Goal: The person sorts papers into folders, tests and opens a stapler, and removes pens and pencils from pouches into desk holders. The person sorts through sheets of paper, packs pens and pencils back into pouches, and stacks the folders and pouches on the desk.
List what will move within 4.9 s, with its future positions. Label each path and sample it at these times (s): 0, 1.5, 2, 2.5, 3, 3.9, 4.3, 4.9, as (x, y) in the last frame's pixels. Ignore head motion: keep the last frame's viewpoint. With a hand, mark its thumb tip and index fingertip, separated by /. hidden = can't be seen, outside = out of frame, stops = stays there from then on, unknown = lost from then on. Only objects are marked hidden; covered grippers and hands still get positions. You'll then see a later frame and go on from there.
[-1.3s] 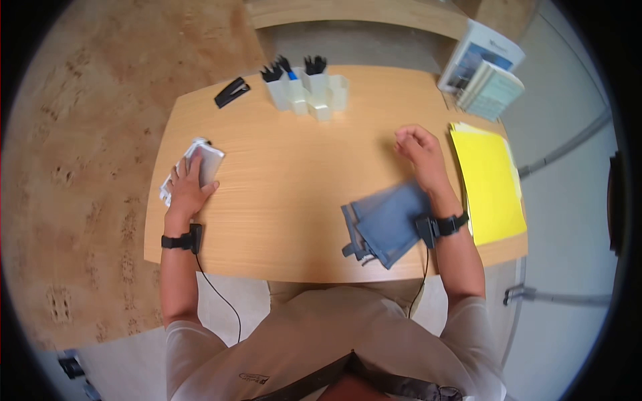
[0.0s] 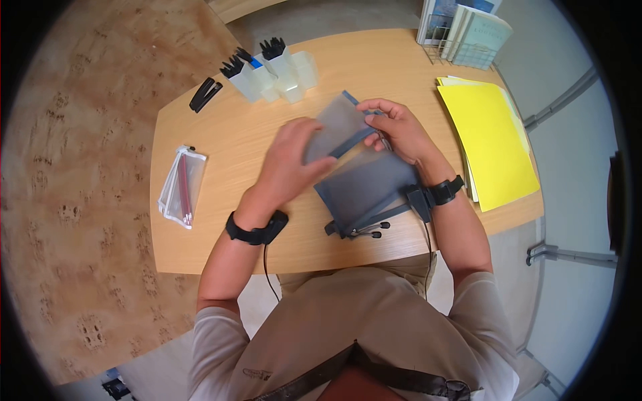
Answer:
gray mesh zipper pouch: (339, 128) (336, 133) (335, 144) (335, 155) (321, 149) (324, 148) (333, 169) (331, 179)
bunch of blue pens: (251, 60) (251, 60) (251, 60) (251, 60) (252, 61) (252, 55) (223, 104) (272, 152)
left hand: (323, 154)/(319, 127) (310, 139)/(311, 120) (307, 134)/(306, 128) (311, 140)/(308, 129) (245, 46)/(237, 45) (248, 46)/(248, 45) (213, 87)/(215, 87) (279, 140)/(282, 117)
right hand: (367, 121)/(357, 107) (381, 100)/(374, 102) (362, 125)/(355, 99) (370, 137)/(364, 127) (367, 139)/(362, 128) (368, 138)/(363, 128) (375, 142)/(370, 134) (372, 146)/(367, 139)

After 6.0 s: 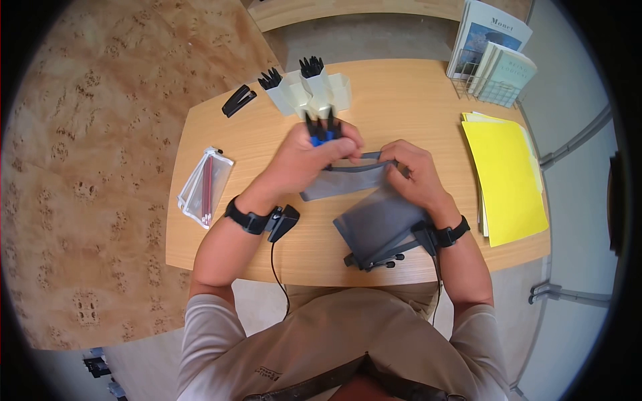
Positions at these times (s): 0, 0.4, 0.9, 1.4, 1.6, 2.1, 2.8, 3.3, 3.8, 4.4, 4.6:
gray mesh zipper pouch: (349, 177) (354, 184) (359, 188) (362, 189) (361, 189) (355, 167) (363, 173) (356, 158) (332, 167) (320, 182) (323, 188)
bunch of blue pens: (322, 133) (352, 140) (346, 141) (348, 165) (342, 169) (331, 125) (351, 159) (349, 167) (335, 173) (335, 186) (339, 191)
left hand: (351, 142)/(353, 143) (369, 152)/(370, 155) (359, 155)/(361, 157) (364, 162)/(363, 168) (358, 163)/(356, 173) (328, 110)/(339, 110) (356, 168)/(352, 165) (309, 140)/(312, 125) (319, 164)/(318, 159) (323, 167)/(314, 169) (326, 163)/(318, 161)
right hand: (391, 168)/(384, 161) (391, 171)/(386, 163) (393, 164)/(388, 158) (394, 161)/(389, 155) (394, 163)/(387, 157) (391, 165)/(384, 161) (390, 167)/(382, 161) (397, 154)/(390, 149) (353, 152)/(343, 127) (334, 155)/(332, 150) (336, 151)/(334, 148)

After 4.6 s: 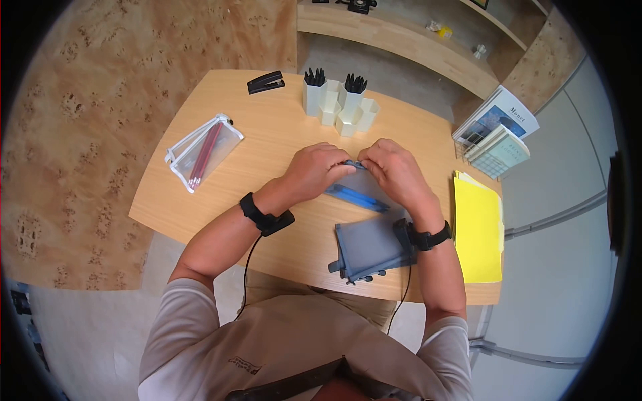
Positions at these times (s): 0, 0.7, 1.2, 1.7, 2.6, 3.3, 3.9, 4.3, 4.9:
gray mesh zipper pouch: (359, 188) (258, 134) (275, 137) (340, 138) stops
bunch of blue pens: (357, 197) (260, 153) (241, 156) (251, 159) stops
left hand: (351, 170)/(342, 166) (214, 133)/(217, 137) (238, 139)/(235, 131) (326, 85)/(313, 62) (330, 77)/(319, 74) (327, 57)/(318, 54) (324, 60)/(315, 58) (323, 53)/(314, 50) (301, 42)/(291, 43)
right hand: (367, 163)/(366, 160) (398, 176)/(400, 171) (393, 187)/(394, 189) (392, 191)/(392, 192) stops

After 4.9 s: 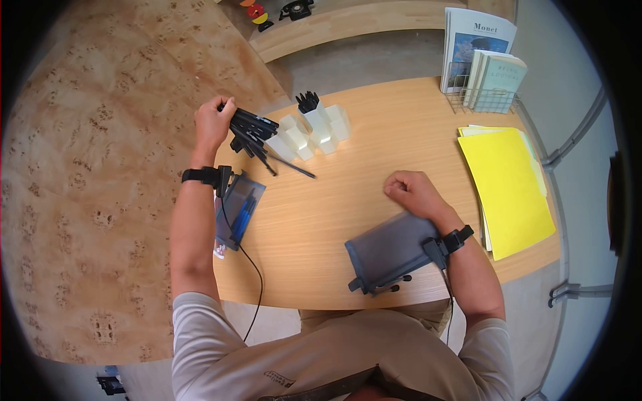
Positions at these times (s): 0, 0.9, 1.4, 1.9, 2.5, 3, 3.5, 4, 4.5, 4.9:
bunch of black pens: (253, 132) (285, 221) (312, 214) stops
few black pens: hidden (260, 134) (260, 134) (273, 127) (264, 134) (255, 126) (278, 201) (281, 222) stops
translucent hexagonal pen holder: (289, 140) (289, 140) (289, 140) (289, 140) (289, 140) (289, 140) (289, 140) (290, 139) (281, 118) (307, 115)
left hand: (233, 99)/(228, 103) (276, 190)/(277, 198) (278, 172)/(275, 172) (274, 132)/(270, 124) (261, 126)/(259, 125) (235, 122)/(233, 118) (288, 202)/(290, 200) (276, 144)/(268, 133) (264, 123)/(261, 114) (306, 107)/(292, 84)

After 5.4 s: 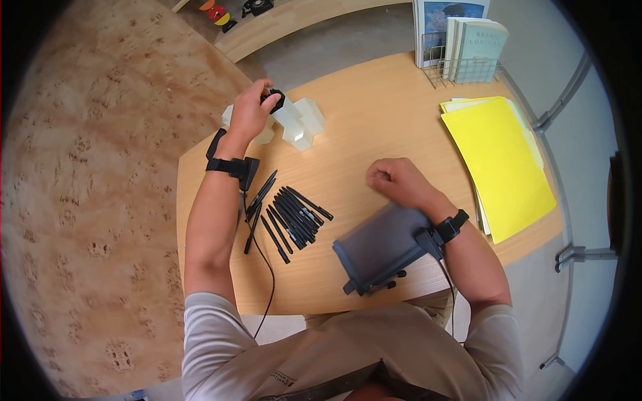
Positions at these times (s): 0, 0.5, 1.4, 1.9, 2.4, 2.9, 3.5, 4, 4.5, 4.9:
pair of black pens: hidden (265, 101) (279, 152) (317, 192) stops
bunch of black pens: hidden hidden hidden (274, 102) (274, 97) (276, 100) (245, 95) (284, 208) (289, 215) hidden
left hand: (277, 96)/(271, 86) (261, 84)/(258, 82) (248, 123)/(251, 123) (281, 142)/(273, 139) (288, 98)/(270, 91) (273, 91)/(268, 90) (213, 75)/(211, 73) (274, 182)/(277, 184) (266, 129)/(256, 116) (286, 101)/(278, 87)

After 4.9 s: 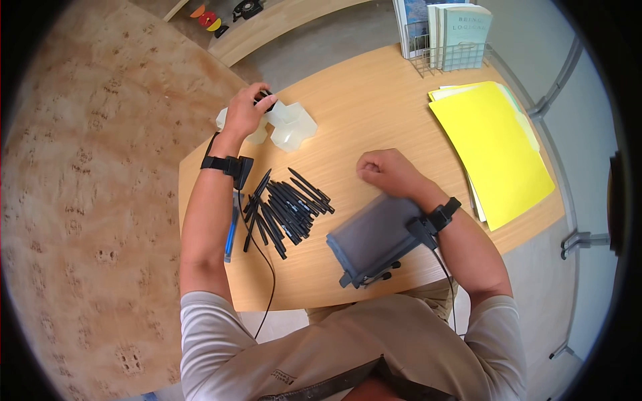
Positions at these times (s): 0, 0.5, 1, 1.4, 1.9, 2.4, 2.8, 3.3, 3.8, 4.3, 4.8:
bunch of black pens: (265, 99) (270, 100) (261, 95) (233, 95) (276, 202) (278, 208) hidden hidden hidden hidden hidden
translucent hexagonal pen holder: (243, 124) (243, 124) (243, 124) (243, 124) (243, 124) (243, 124) (243, 124) (243, 124) (240, 120) (230, 113) (233, 119)
translucent hexagonal pen holder: (291, 125) (291, 125) (291, 125) (291, 125) (291, 125) (291, 125) (283, 106) (274, 95) stops
left hand: (274, 101)/(266, 88) (272, 95)/(268, 93) (256, 83)/(252, 80) (206, 84)/(203, 82) (261, 186)/(264, 187) (264, 167)/(257, 155) (286, 125)/(281, 131) (274, 112)/(269, 114) (250, 136)/(246, 139) (252, 129)/(247, 114) (275, 148)/(271, 130)

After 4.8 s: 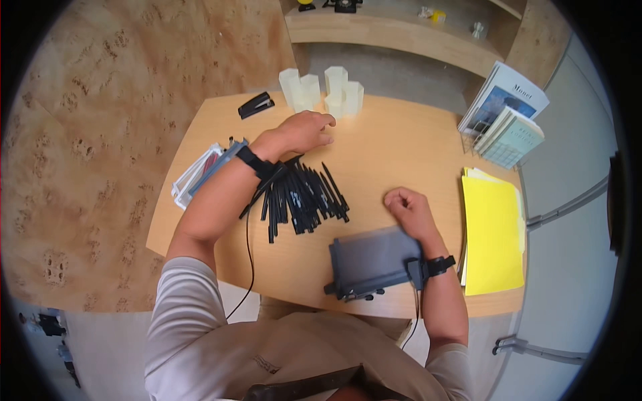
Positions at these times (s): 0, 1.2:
left hand: (327, 139)/(329, 122) (261, 214)/(250, 209)

